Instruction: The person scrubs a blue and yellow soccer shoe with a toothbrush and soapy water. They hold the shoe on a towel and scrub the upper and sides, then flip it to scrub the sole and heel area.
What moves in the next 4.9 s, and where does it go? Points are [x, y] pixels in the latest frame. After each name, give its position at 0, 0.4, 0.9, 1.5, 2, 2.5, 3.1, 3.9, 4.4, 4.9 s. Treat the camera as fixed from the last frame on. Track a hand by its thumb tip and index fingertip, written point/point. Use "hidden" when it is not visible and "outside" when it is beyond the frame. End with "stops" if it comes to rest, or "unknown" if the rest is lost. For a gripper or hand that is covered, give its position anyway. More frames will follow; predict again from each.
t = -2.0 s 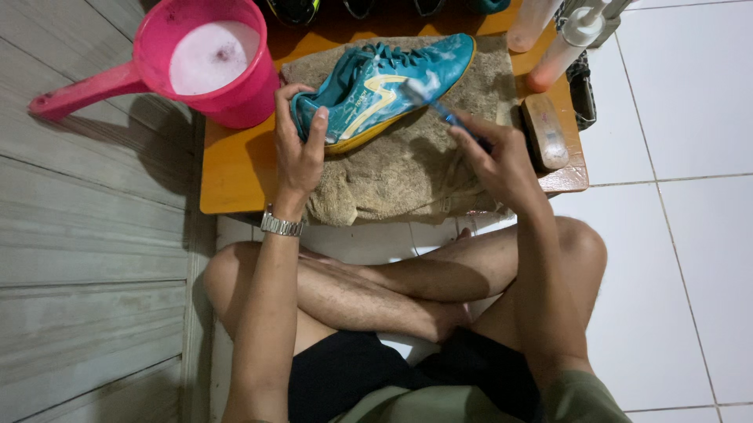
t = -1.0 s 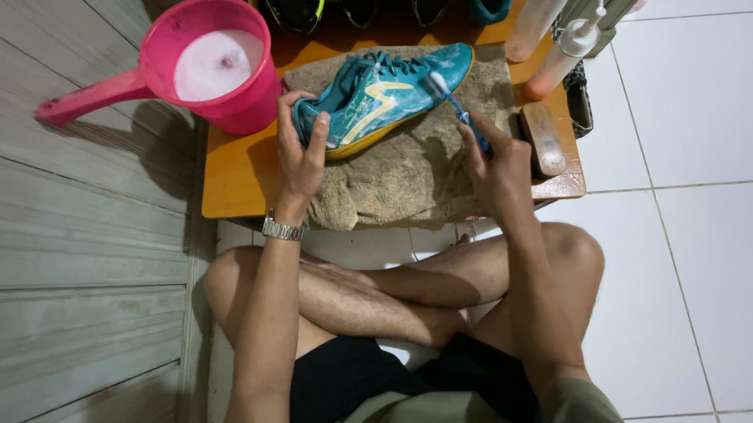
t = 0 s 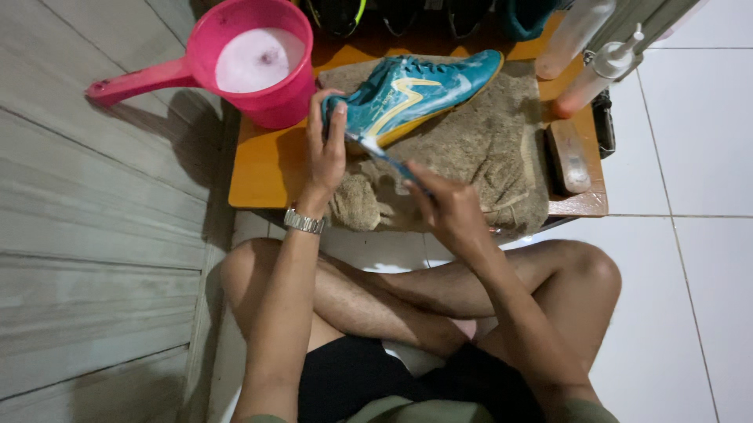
blue and yellow soccer shoe: [407, 95] [407, 94] [412, 96] [409, 96] [411, 99] [411, 101] [417, 111] [408, 96] [410, 103] [408, 114]
blue toothbrush: [395, 166] [394, 154] [376, 147] [429, 145] [460, 123] [453, 119] [484, 133] [422, 146] [467, 140] [485, 145]
left hand: [344, 108]/[346, 100] [339, 108]/[345, 99] [328, 104]/[349, 97] [358, 115]/[349, 99] [356, 120]/[347, 101] [358, 124]/[348, 104] [362, 134]/[352, 105] [351, 112]/[342, 92] [356, 121]/[341, 99] [353, 139]/[344, 120]
right hand: [408, 189]/[405, 169] [407, 182]/[406, 156] [382, 168]/[378, 144] [436, 165]/[431, 146] [464, 140]/[465, 125] [456, 132]/[452, 117] [485, 139]/[480, 138] [428, 165]/[424, 149] [468, 155]/[462, 149] [486, 154]/[482, 151]

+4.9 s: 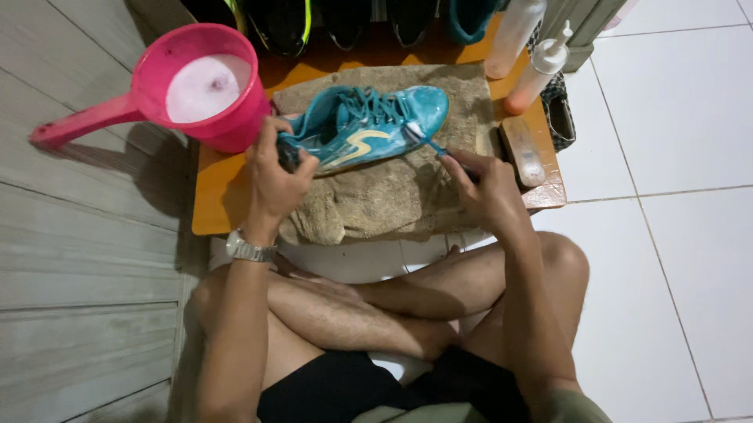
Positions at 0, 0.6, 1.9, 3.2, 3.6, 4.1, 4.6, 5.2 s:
blue and yellow soccer shoe: [362, 128] [354, 123] [350, 115] [352, 119] [355, 122] [354, 122] [351, 113] [350, 113]
blue toothbrush: [440, 150] [465, 119] [452, 133] [457, 131] [442, 137] [448, 121] [442, 136] [427, 145]
left hand: [311, 158]/[299, 140] [295, 139]/[285, 111] [288, 125]/[275, 99] [293, 135]/[280, 109] [295, 138]/[283, 114] [294, 136]/[283, 109] [292, 123]/[279, 98] [291, 124]/[278, 100]
right hand: [441, 160]/[439, 157] [468, 127]/[463, 123] [454, 143]/[450, 140] [457, 138]/[452, 134] [446, 146]/[441, 142] [451, 129]/[447, 130] [439, 150]/[435, 146] [423, 159]/[421, 153]

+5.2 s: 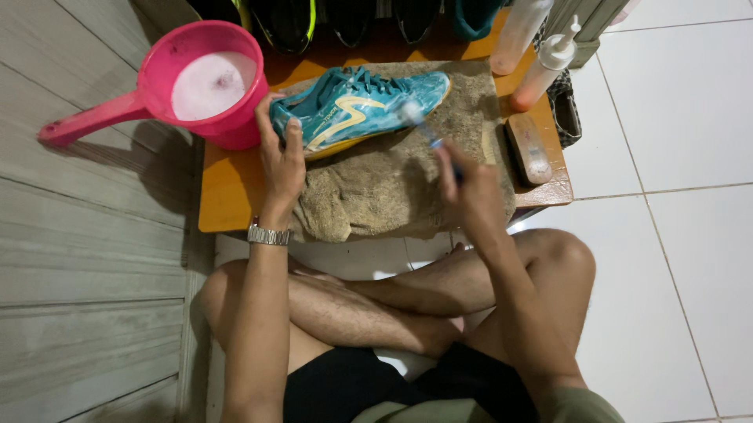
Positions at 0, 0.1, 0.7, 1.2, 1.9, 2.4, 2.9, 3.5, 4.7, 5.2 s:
blue toothbrush: [434, 141] [445, 137] [399, 151] [373, 159] [386, 131] [331, 156] [337, 174] [348, 153] [427, 129] [432, 135]
left hand: [297, 120]/[285, 96] [298, 121]/[286, 97] [291, 129]/[289, 104] [288, 127]/[291, 107] [288, 122]/[291, 100] [267, 122]/[288, 98] [260, 127]/[290, 105] [266, 129]/[288, 104] [291, 130]/[287, 105] [292, 130]/[289, 105]
right hand: [430, 154]/[427, 149] [440, 149]/[437, 146] [400, 166]/[395, 160] [379, 159]/[372, 174] [386, 144]/[383, 135] [337, 173]/[337, 156] [347, 189]/[342, 168] [359, 168]/[353, 150] [431, 140]/[428, 138] [435, 147]/[438, 135]

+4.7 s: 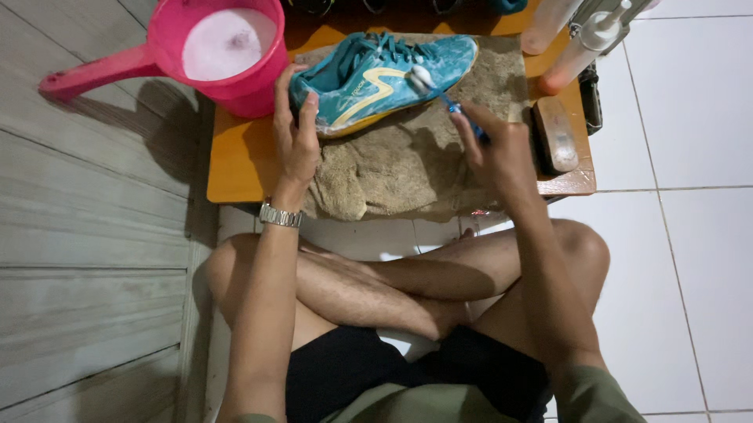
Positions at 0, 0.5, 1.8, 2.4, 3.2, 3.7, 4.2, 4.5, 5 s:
blue and yellow soccer shoe: [380, 82] [381, 83] [381, 84] [386, 93] stops
blue toothbrush: [452, 106] [456, 113] [434, 124] [484, 105] [488, 90] [495, 99] [492, 103] [508, 94] [483, 103]
left hand: [309, 98]/[306, 70] [311, 98]/[309, 71] [317, 100]/[307, 75] [325, 113]/[314, 92] [321, 115]/[310, 99] stops
right hand: [456, 118]/[451, 116] [459, 126]/[462, 114] [428, 140]/[430, 140] [483, 114]/[483, 111] [487, 100]/[485, 91] [509, 103]/[502, 121] [498, 116]/[499, 115] [515, 106]/[512, 94] [485, 114]/[482, 104]

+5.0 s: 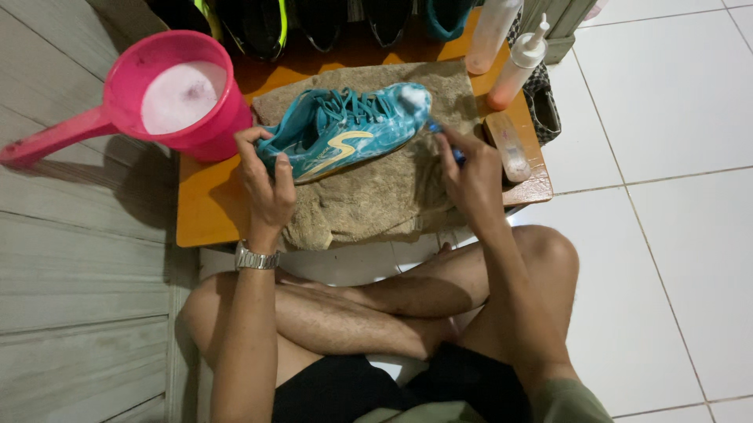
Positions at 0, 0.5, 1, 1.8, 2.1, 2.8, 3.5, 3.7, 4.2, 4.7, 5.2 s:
blue toothbrush: [434, 127] [436, 124] [433, 136] [446, 129] [453, 125] [422, 142] [431, 143] [457, 120] [425, 140] [426, 140] [430, 135]
left hand: [281, 155]/[270, 140] [280, 156]/[272, 137] [272, 140]/[261, 115] [269, 133]/[258, 110] [269, 135]/[258, 112] [272, 138]/[261, 115] [275, 142]/[266, 122] [269, 134]/[259, 112] stops
right hand: [436, 137]/[434, 128] [440, 130]/[437, 124] [439, 144]/[440, 131] [450, 141]/[452, 133] [450, 138]/[456, 127] [423, 153]/[425, 140] [433, 150]/[436, 135] [461, 130]/[462, 120] [424, 155]/[429, 141] [427, 158]/[424, 141] [426, 152]/[432, 134]

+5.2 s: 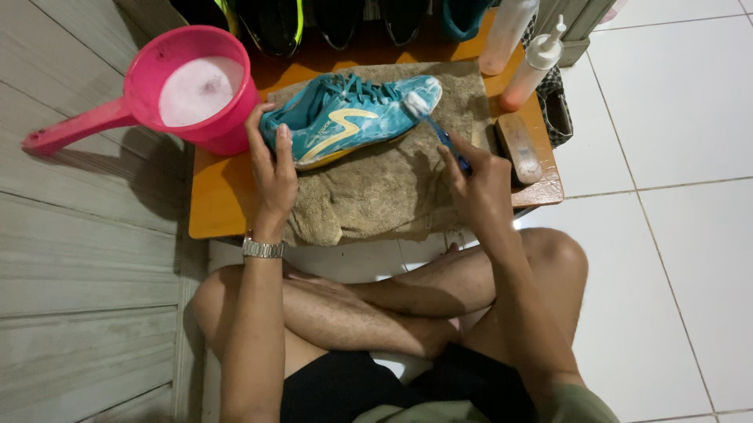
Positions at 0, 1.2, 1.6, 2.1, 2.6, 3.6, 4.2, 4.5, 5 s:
blue toothbrush: [441, 134] [340, 165] [320, 150] [344, 173] [336, 172] [348, 161] [366, 150] stops
left hand: [281, 128]/[272, 104] [263, 124]/[275, 102] [248, 127]/[276, 100] [268, 127]/[280, 102] [265, 128]/[277, 103] [262, 131]/[279, 103] [280, 129]/[276, 104] stops
right hand: [437, 151]/[443, 134] [352, 176]/[343, 158] [325, 165]/[321, 146] [356, 183]/[350, 176] [340, 182]/[336, 173] [358, 173]/[351, 162] [374, 166]/[369, 157] [371, 162]/[370, 148] [374, 167]/[372, 151]

